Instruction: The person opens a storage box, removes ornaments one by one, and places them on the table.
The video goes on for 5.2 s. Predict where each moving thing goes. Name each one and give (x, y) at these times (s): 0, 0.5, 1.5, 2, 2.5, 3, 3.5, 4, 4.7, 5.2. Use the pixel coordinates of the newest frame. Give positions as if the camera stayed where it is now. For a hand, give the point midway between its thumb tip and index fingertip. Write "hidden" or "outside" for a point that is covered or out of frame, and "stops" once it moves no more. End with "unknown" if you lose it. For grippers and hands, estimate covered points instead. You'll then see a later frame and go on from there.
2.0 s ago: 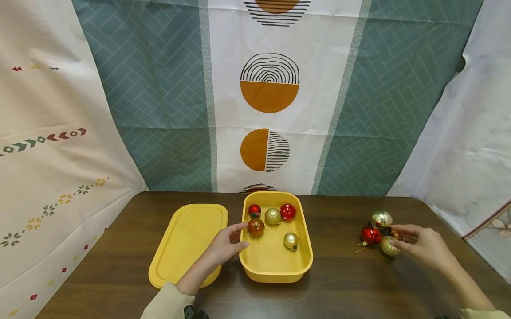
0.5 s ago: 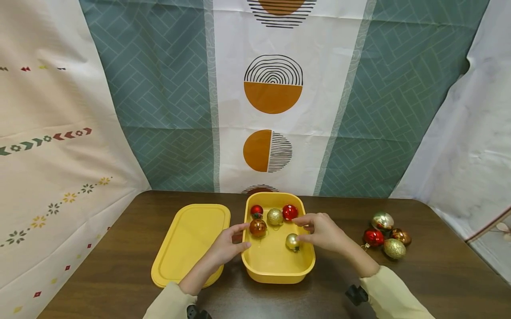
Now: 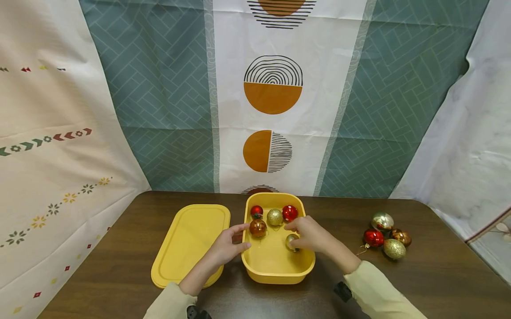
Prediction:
small shiny gold ornament: (291, 242) (290, 241) (294, 234) (326, 230) (358, 243) (372, 253) (372, 256) (372, 256) (364, 255) (364, 255)
right hand: (286, 237) (289, 242) (290, 233) (325, 228) (356, 241) (369, 252) (369, 255) (369, 254) (352, 237) (321, 228)

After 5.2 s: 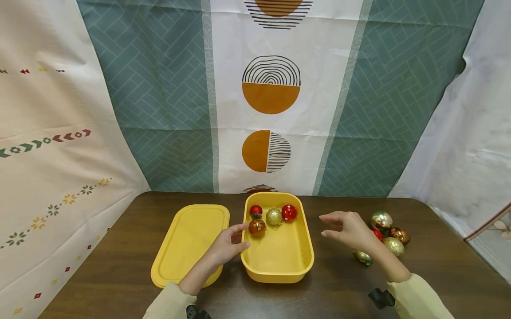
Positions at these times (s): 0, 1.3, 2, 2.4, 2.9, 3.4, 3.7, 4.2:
copper ball ornament: (257, 228) (257, 228) (256, 229) (256, 230) (270, 224) (305, 212) (333, 206) (371, 225)
right hand: (320, 227) (258, 227) (254, 229) (255, 230) (269, 225) (307, 214) (337, 208) (374, 227)

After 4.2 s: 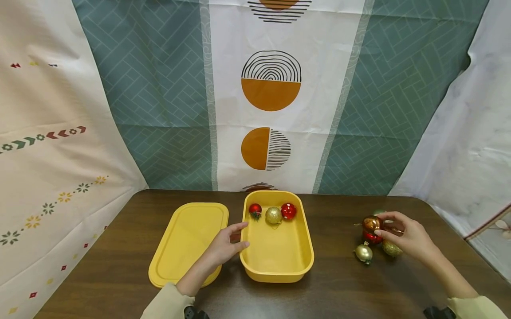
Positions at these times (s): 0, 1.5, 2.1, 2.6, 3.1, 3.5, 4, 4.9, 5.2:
copper ball ornament: (372, 224) (380, 252) stops
right hand: (375, 226) (381, 253) (381, 248) (359, 231) (318, 216) (292, 213) (272, 214) stops

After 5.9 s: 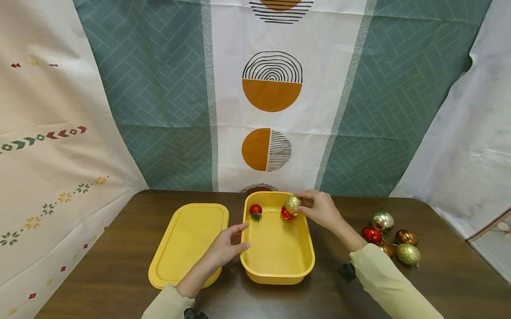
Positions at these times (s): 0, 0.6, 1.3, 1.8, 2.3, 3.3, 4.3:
glittery gold ornament: (293, 205) (340, 200) (396, 209) (406, 219) (404, 222) stops
right hand: (293, 203) (342, 198) (399, 207) (411, 217) (408, 220) (401, 210) (333, 197)

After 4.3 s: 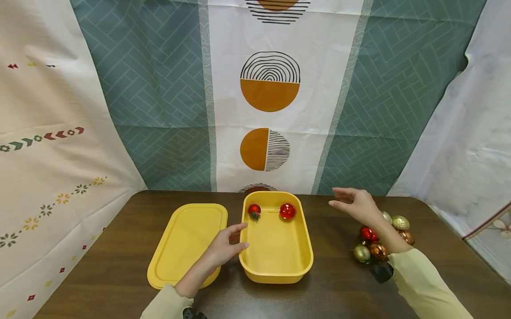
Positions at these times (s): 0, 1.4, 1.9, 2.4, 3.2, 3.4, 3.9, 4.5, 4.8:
red ornament with white dots: (287, 212) (286, 210) (283, 211) (283, 211) (296, 207) (304, 206) (343, 207) (381, 220) (388, 227)
right hand: (331, 196) (281, 208) (284, 213) (282, 214) (294, 206) (304, 205) (345, 207) (381, 220) (388, 225)

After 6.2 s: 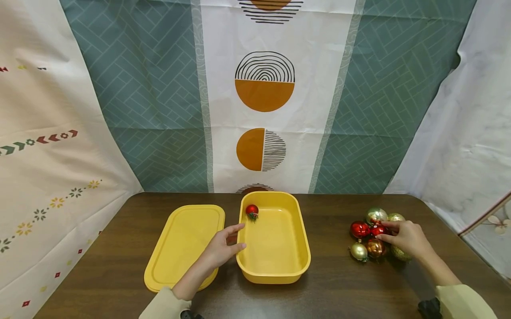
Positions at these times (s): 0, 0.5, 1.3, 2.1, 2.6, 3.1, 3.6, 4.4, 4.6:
small red ornament with green top: (252, 211) (252, 211) (252, 211) (252, 211) (252, 211) (252, 211) (251, 216) (251, 231) (252, 231)
right hand: (379, 232) (381, 223) (338, 210) (287, 209) (265, 212) (254, 214) (252, 219) (250, 232) (250, 233)

